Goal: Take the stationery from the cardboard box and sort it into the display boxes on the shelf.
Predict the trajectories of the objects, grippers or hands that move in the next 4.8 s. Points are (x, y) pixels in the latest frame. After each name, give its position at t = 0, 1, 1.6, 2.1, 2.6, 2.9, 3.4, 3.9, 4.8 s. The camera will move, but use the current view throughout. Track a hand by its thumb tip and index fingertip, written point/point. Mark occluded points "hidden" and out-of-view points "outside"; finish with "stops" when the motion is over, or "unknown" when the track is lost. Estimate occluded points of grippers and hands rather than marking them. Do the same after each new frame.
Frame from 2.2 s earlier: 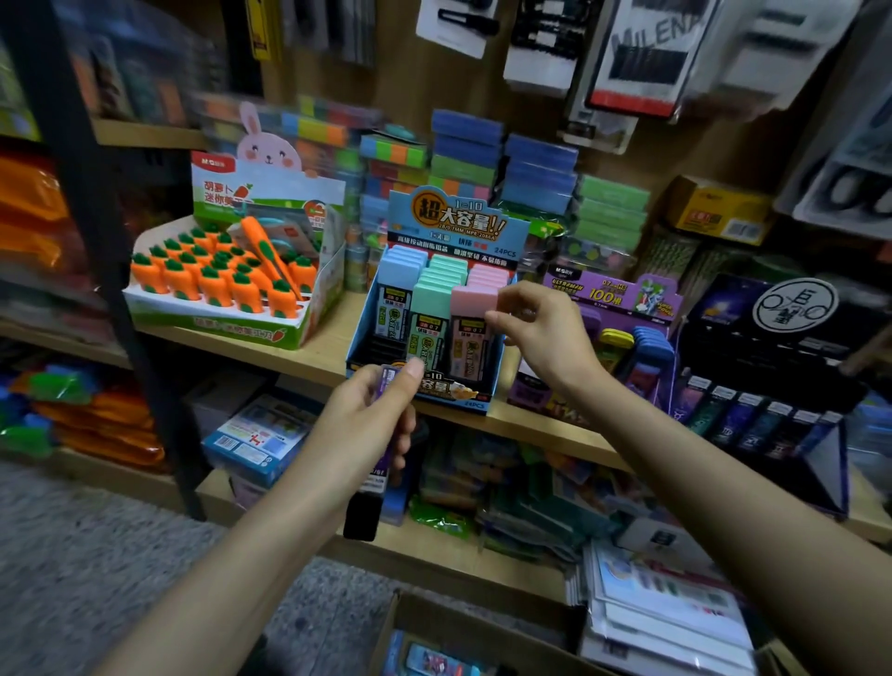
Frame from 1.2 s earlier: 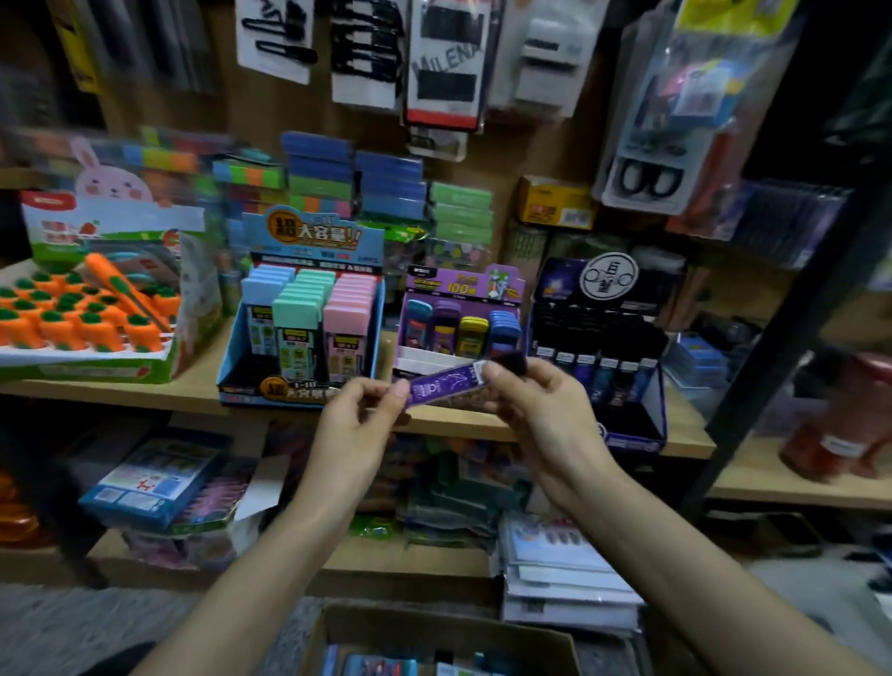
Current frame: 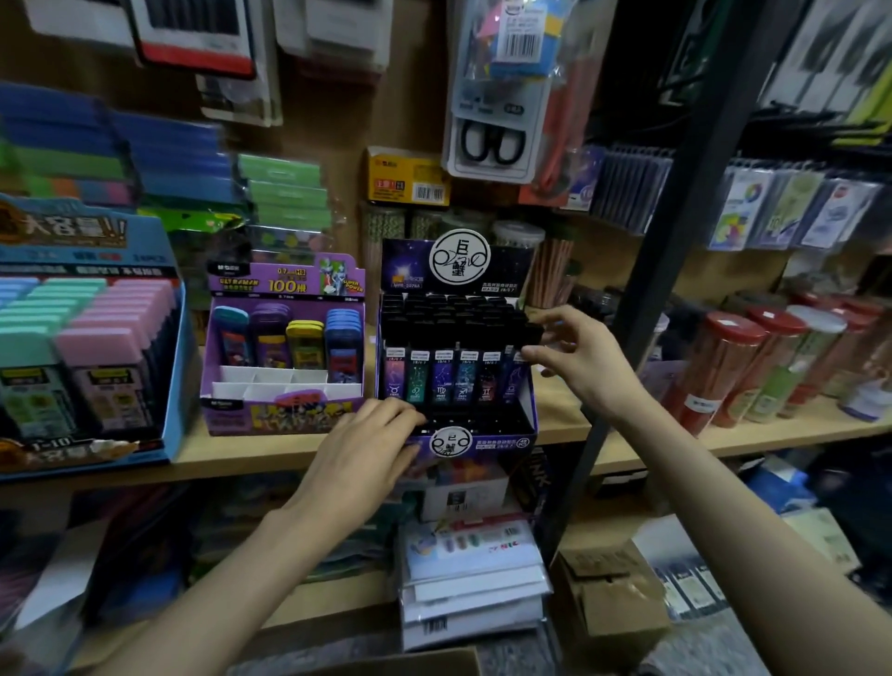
mint-capped wide lead refill case: hidden outside outside outside outside outside (231, 670) (111, 477) (158, 408)
blue cartoon lead case: hidden outside outside outside outside outside outside (36, 661) (148, 510)
yellow cartoon lead case: hidden outside outside outside outside outside outside (117, 572) (195, 457)
slim violet lead tube with black cap: hidden outside outside outside outside outside outside (360, 513) (392, 386)
left hand: (420, 439)/(431, 406) outside outside outside outside outside outside/(249, 675) (143, 515)/(122, 480) (194, 437)/(191, 412)
right hand: (522, 350)/(525, 326) outside outside outside outside outside outside (354, 492)/(371, 492) (398, 372)/(415, 386)

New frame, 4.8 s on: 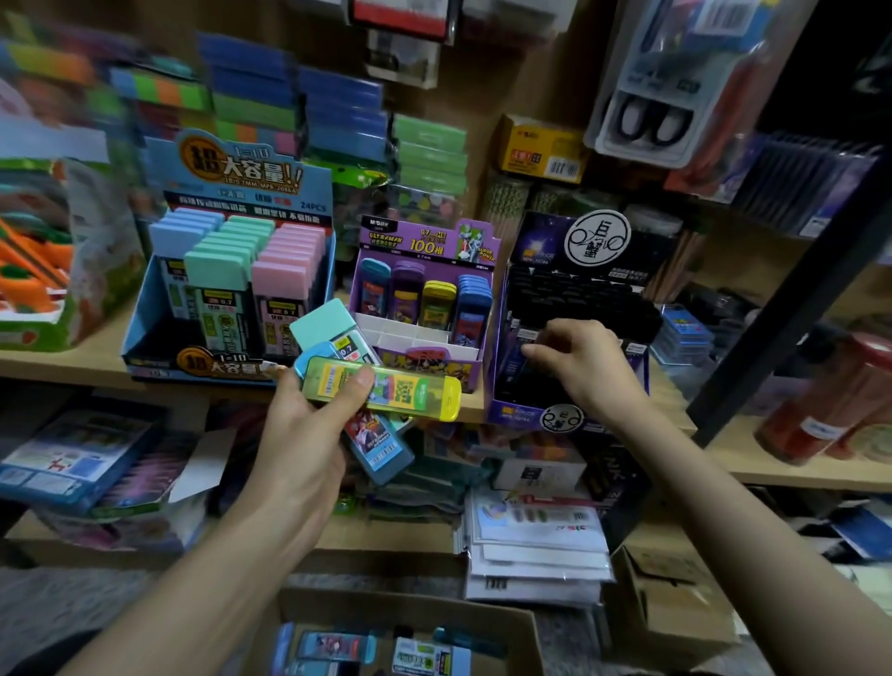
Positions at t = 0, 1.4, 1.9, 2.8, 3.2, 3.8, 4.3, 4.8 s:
mint-capped wide lead refill case: (334, 342) (291, 333) (303, 342) (361, 402) (311, 415) (262, 391) stops
blue cartoon lead case: (362, 425) (274, 390) (281, 390) (345, 425) (389, 313) (365, 274) (372, 286) (377, 283)
yellow cartoon lead case: (382, 389) (454, 284) (435, 286) (438, 300) stops
left hand: (367, 371)/(356, 349) (309, 387)/(281, 335) (319, 392)/(287, 335) (374, 440)/(347, 380) (300, 372)/(312, 370) (236, 345)/(248, 344) (232, 346)/(240, 342) (237, 350)/(248, 344)
right hand: (521, 343)/(537, 360) (466, 268)/(480, 272) (444, 257)/(445, 226) (326, 375)/(355, 353) (392, 267)/(412, 252) (355, 254)/(371, 228) (366, 269)/(384, 251) (239, 329)/(234, 327)

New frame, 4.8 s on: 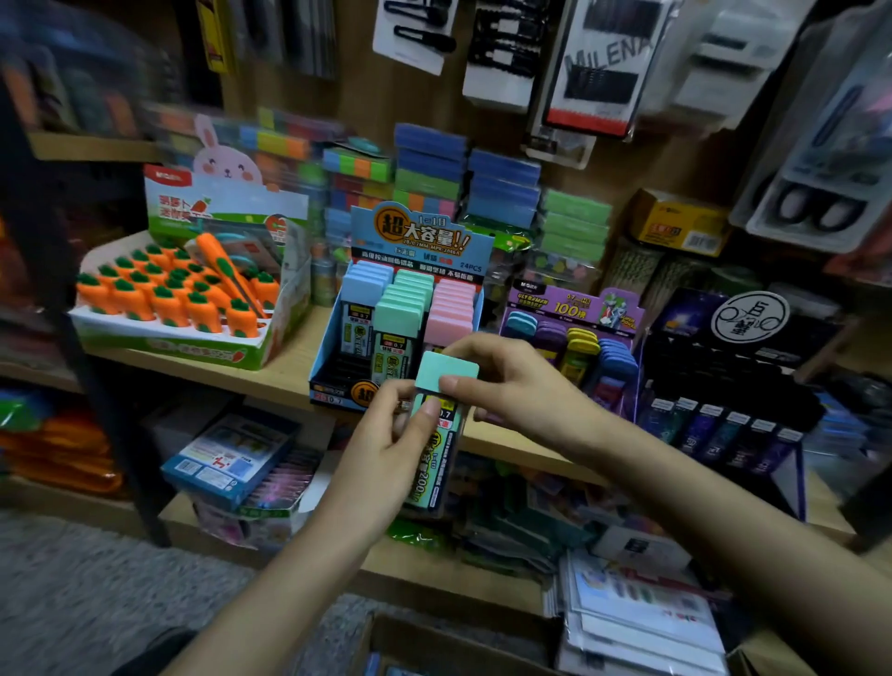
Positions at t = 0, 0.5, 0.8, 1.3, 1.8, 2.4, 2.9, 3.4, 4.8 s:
mint-capped wide lead refill case: (436, 429) (412, 331) (392, 345) (389, 357) stops
slim purple-green lead tube with black cap: hidden hidden hidden hidden hidden outside outside outside (587, 671)
left hand: (437, 396)/(444, 391) (370, 409)/(363, 351) (370, 407)/(371, 368) (368, 407)/(368, 364) (401, 603)/(398, 583) outside outside outside outside
right hand: (438, 378)/(432, 375) (413, 297)/(418, 278) (386, 316)/(392, 294) (394, 328)/(391, 301) (506, 602)/(503, 598) outside outside outside (599, 652)/(578, 655)

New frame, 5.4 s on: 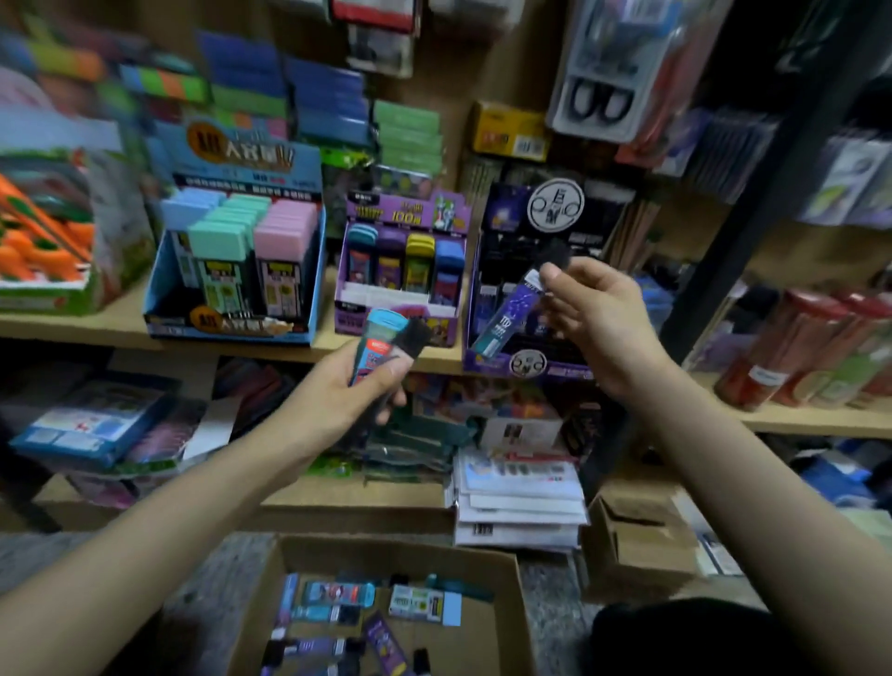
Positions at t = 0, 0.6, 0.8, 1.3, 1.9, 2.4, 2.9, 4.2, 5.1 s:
blue cartoon lead case: (374, 355) (366, 339) (369, 336) (371, 353) (373, 362) (364, 354) (378, 364) (380, 311) (374, 267)
slim dark blue lead tube with black cap: (389, 374) (378, 368) (384, 367) (387, 382) (397, 373) (534, 263) (540, 304) hidden hidden
left hand: (403, 359)/(404, 365) (392, 337)/(402, 333) (394, 335)/(404, 333) (397, 354)/(406, 343) (389, 359)/(403, 346) (367, 326)/(383, 314) (382, 332)/(399, 323) (344, 306)/(335, 290) (271, 329)/(272, 302)
right hand: (539, 267)/(553, 285) (513, 280)/(522, 288) (507, 283)/(516, 285) (426, 295)/(427, 317) (409, 313)/(419, 318) (552, 223)/(557, 213) (550, 273)/(555, 256) (389, 263)/(389, 252) (367, 239)/(379, 216)

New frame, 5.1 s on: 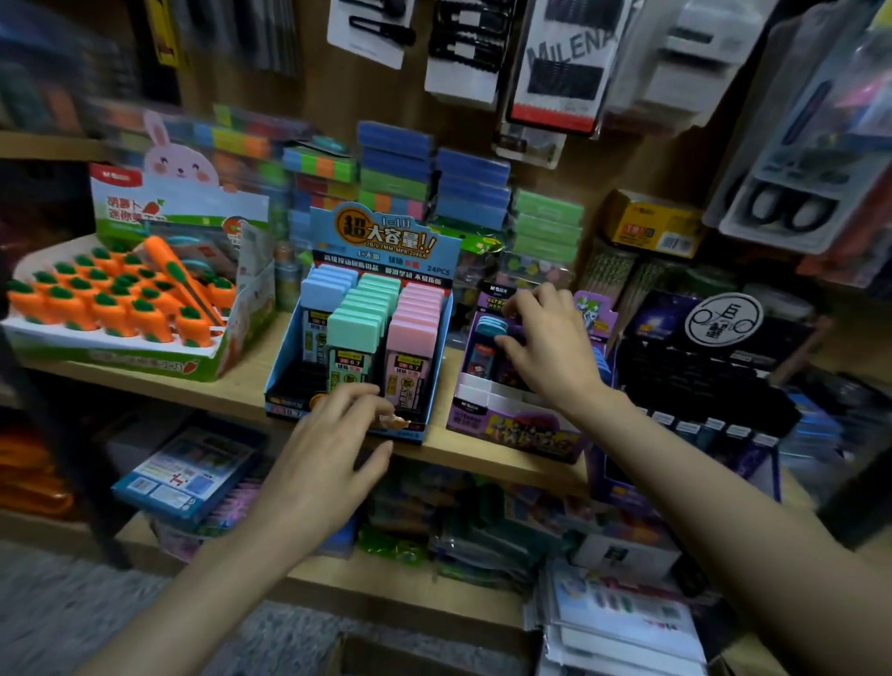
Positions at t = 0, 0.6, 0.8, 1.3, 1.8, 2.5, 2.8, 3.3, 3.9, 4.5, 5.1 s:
blue-capped wide lead refill case: outside outside outside outside outside outside outside outside outside outside (504, 640)
blue cartoon lead case: outside outside outside outside outside outside outside outside outside outside (508, 536)
left hand: (396, 434)/(399, 401) outside outside outside outside outside outside outside outside outside (526, 638)/(520, 591)
right hand: (498, 332)/(512, 308) outside outside outside outside outside outside outside outside outside (625, 622)/(593, 625)

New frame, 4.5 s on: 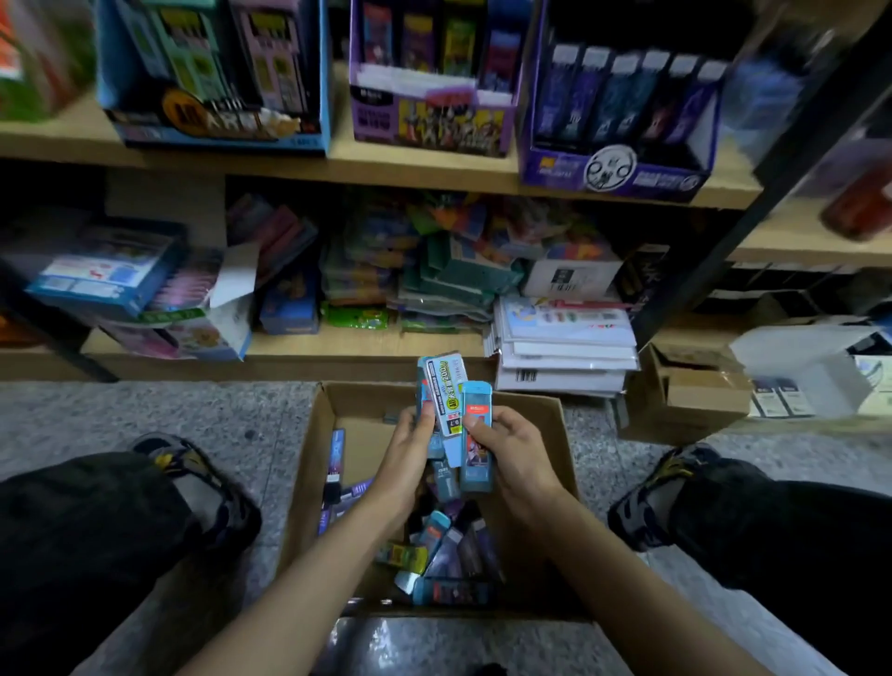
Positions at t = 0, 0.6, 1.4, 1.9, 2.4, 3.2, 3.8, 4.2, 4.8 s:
blue cartoon lead case: (477, 435) (548, 286) outside (376, 11) outside stops
blue-capped wide lead refill case: (447, 404) (417, 279) (215, 84) (205, 77) (232, 54) outside outside (123, 0) outside
blue cartoon lead case: (428, 397) (427, 211) outside outside outside (130, 29) outside outside (58, 42)
slim teal lead tube with black cap: (400, 414) (424, 381) (240, 202) (221, 200) (275, 194) (182, 166) outside outside (74, 193)
left hand: (433, 404)/(442, 411) (437, 271)/(435, 248) (220, 51)/(213, 22) (206, 49)/(205, 22) (256, 39)/(258, 21) (124, 4)/(138, 2) outside outside (42, 29)/(52, 16)
right hand: (462, 422)/(463, 418) (537, 251)/(510, 267) outside outside (281, 89)/(291, 141) outside outside outside outside

